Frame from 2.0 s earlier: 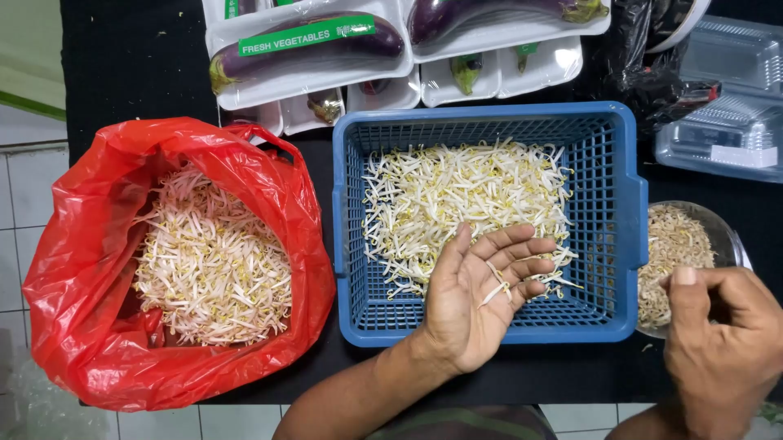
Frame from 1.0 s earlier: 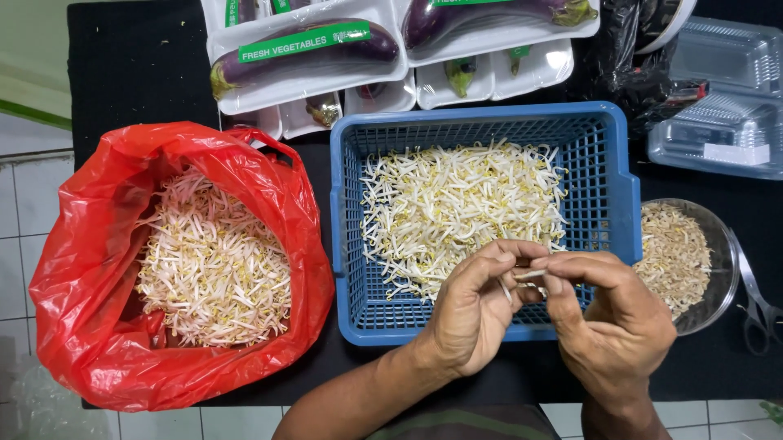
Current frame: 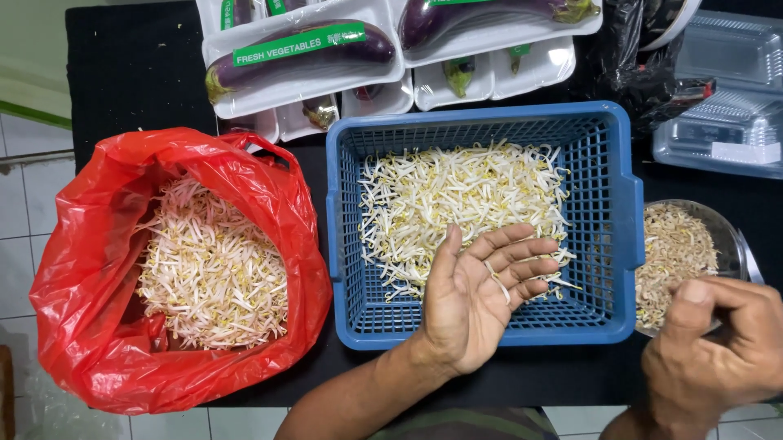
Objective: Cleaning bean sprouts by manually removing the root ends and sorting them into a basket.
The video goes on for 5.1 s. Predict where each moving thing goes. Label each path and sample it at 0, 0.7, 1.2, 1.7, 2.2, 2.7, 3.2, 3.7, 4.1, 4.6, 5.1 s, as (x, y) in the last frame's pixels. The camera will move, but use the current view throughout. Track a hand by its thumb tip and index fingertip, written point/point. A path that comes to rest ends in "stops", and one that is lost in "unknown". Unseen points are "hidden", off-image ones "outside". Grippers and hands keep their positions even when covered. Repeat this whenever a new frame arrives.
white bean sprout: (500, 285) (513, 289) (538, 266) (544, 276) hidden hidden hidden hidden hidden hidden hidden
left hand: (452, 226)/(531, 231) (473, 245)/(524, 211) (547, 272)/(548, 258) (559, 283)/(557, 273) (467, 228)/(538, 233) (486, 238)/(560, 229) (485, 265)/(523, 231) (205, 354)/(245, 324) (268, 263)/(237, 214) (217, 239)/(241, 225) (173, 269)/(183, 238)
right hand: (700, 276)/(679, 290) (523, 289)/(529, 288) (557, 271)/(566, 275) (568, 274)/(573, 288) (693, 289)/(675, 282) (541, 303)/(554, 269) (606, 281)/(593, 277) (701, 276)/(717, 260) (697, 247)/(707, 268) (664, 256)/(669, 241) (658, 247)/(658, 231)

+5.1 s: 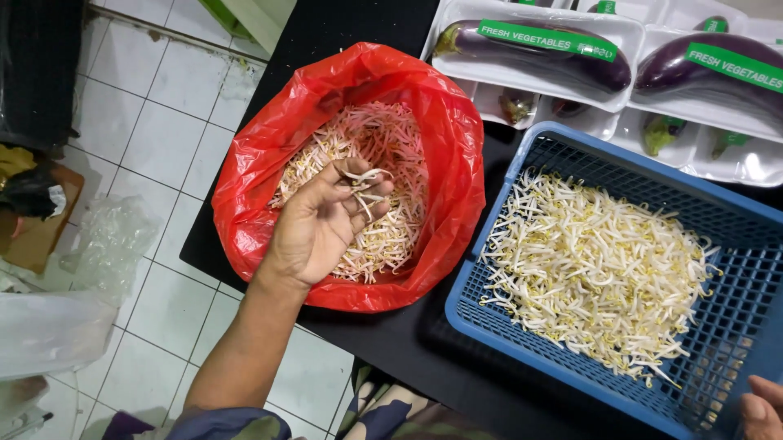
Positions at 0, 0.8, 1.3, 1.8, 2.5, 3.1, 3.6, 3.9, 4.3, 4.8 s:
small bunch of bean sprouts: (363, 187) (368, 186) (371, 185) (384, 200) (418, 224) (516, 342) (551, 288) (570, 324) (587, 311) (586, 324)
left hand: (344, 190)/(363, 169) (364, 185)/(377, 182) (375, 181)/(385, 185) (371, 161)/(414, 155) (416, 181)/(472, 205) (553, 309)/(566, 382) (589, 300)/(606, 313) (626, 337)/(645, 314) (638, 316)/(635, 325) (614, 265)/(673, 299)
right hand: (742, 397)/(745, 382) (712, 393)/(716, 385) (701, 390)/(709, 377) (681, 400)/(684, 365) (641, 389)/(630, 360) (580, 321)/(553, 310) (642, 318)/(631, 329) (644, 330)/(637, 339) (710, 368)/(693, 387) outside

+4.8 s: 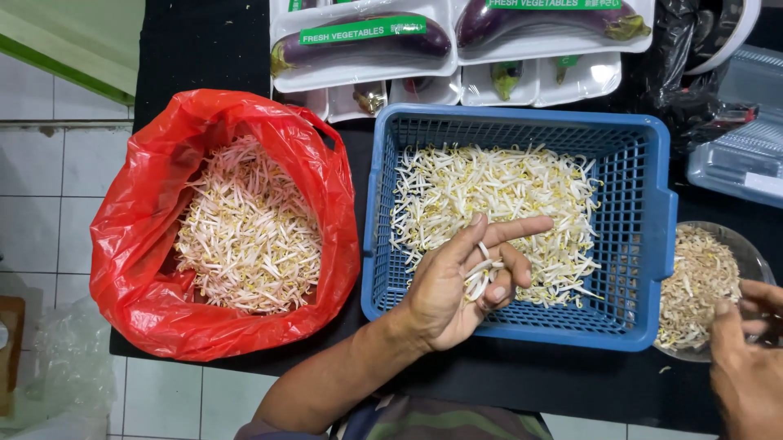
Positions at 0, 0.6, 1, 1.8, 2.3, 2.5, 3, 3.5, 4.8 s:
white bean sprout: hidden hidden hidden (528, 249) (523, 229) (517, 212) (525, 220) hidden hidden
white bean sprout: hidden hidden hidden hidden hidden hidden hidden (515, 262) (540, 279)
left hand: (482, 213)/(546, 223) (509, 243)/(562, 221) (509, 245)/(555, 211) (540, 258)/(550, 242) (522, 234)/(539, 230) (494, 208)/(542, 202) (514, 225)/(548, 209) (506, 219)/(546, 202) (542, 254)/(549, 281)
right hand: (720, 298)/(730, 295) (521, 287)/(521, 262) (515, 281)/(517, 259) (552, 256)/(550, 254) (618, 263)/(610, 273) (738, 298)/(710, 311) (550, 280)/(544, 255) (532, 267)/(534, 266) (561, 275)/(556, 265)

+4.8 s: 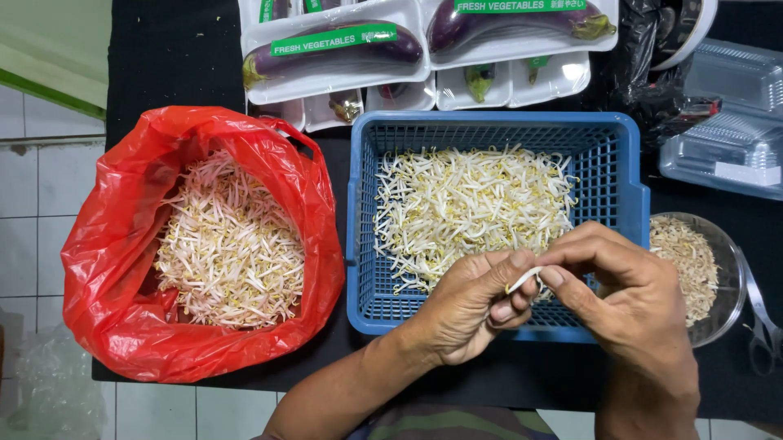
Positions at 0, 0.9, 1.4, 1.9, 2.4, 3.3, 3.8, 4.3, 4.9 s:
left hand: (524, 253)/(533, 279) (532, 252)/(542, 272) (469, 212)/(571, 227) (480, 217)/(569, 236) (527, 269)/(540, 246) (523, 244)/(526, 249) (457, 200)/(558, 210) (473, 206)/(562, 212) (559, 289)/(559, 281)
right hand: (543, 273)/(538, 264) (580, 263)/(573, 275) (644, 283)/(649, 275) (523, 289)/(518, 266) (560, 259)/(558, 241) (631, 271)/(628, 274) (678, 286)/(684, 283) (531, 297)/(532, 282) (561, 264)/(564, 259)

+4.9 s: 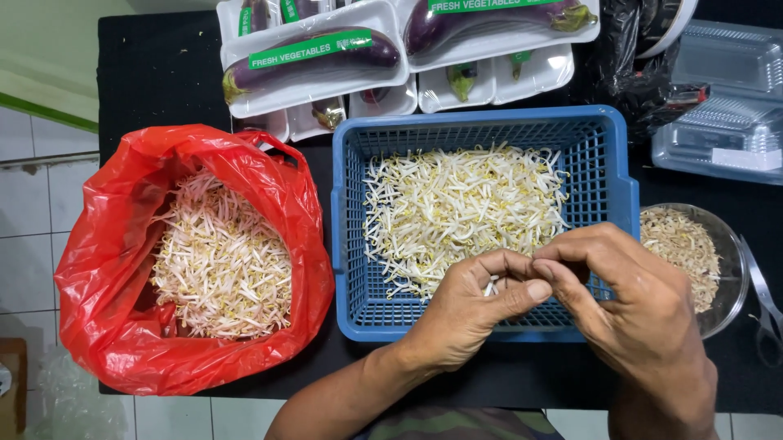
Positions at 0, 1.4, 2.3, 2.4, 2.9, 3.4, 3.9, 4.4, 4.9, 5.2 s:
white bean sprout: hidden hidden hidden hidden hidden hidden hidden (509, 285) (507, 283) (536, 282)
left hand: (544, 288)/(545, 279) (474, 219)/(521, 228) (487, 231)/(539, 224) (511, 247)/(538, 240) (539, 273)/(541, 273) (530, 270)/(536, 277) (562, 289)/(560, 305) (482, 223)/(546, 222) (482, 225)/(541, 221) (506, 247)/(542, 238)
right hand: (543, 263)/(546, 258) (669, 268)/(649, 269) (545, 267)/(550, 259) (554, 262)/(559, 256) (553, 270)/(561, 267) (589, 269)/(588, 245) (565, 294)/(571, 288) (706, 279)/(708, 268) (517, 310)/(523, 284) (546, 282)/(542, 272)

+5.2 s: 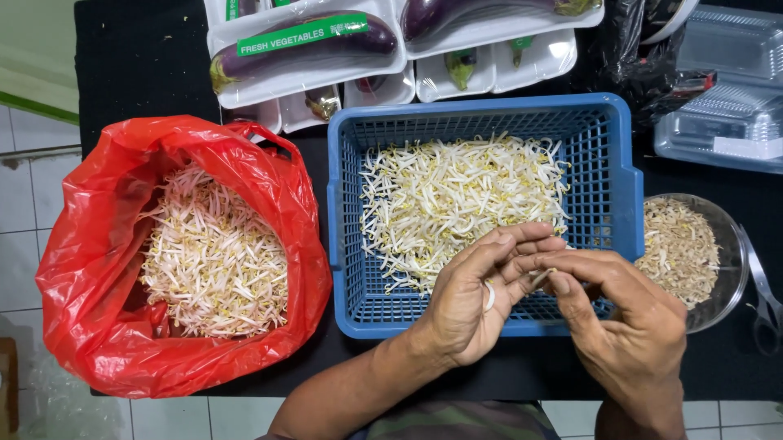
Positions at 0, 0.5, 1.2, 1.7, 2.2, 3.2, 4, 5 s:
small bunch of bean sprouts: (489, 295) (498, 291) hidden hidden (494, 283) hidden (485, 296) (505, 278)
white bean sprout: (541, 276) (539, 268) (537, 257) (543, 263) hidden hidden hidden hidden
left hand: (509, 240)/(546, 231) (522, 257)/(544, 242) (545, 264)/(546, 259) (554, 273)/(551, 263) (444, 211)/(525, 203) (536, 270)/(541, 241) (507, 236)/(519, 235) (467, 228)/(522, 220)
right hand: (552, 276)/(547, 266) (549, 262)/(562, 239) (574, 274)/(565, 266) (558, 268)/(559, 272) (695, 265)/(706, 253) (541, 266)/(548, 262) (636, 263)/(630, 264) (513, 295)/(513, 287)

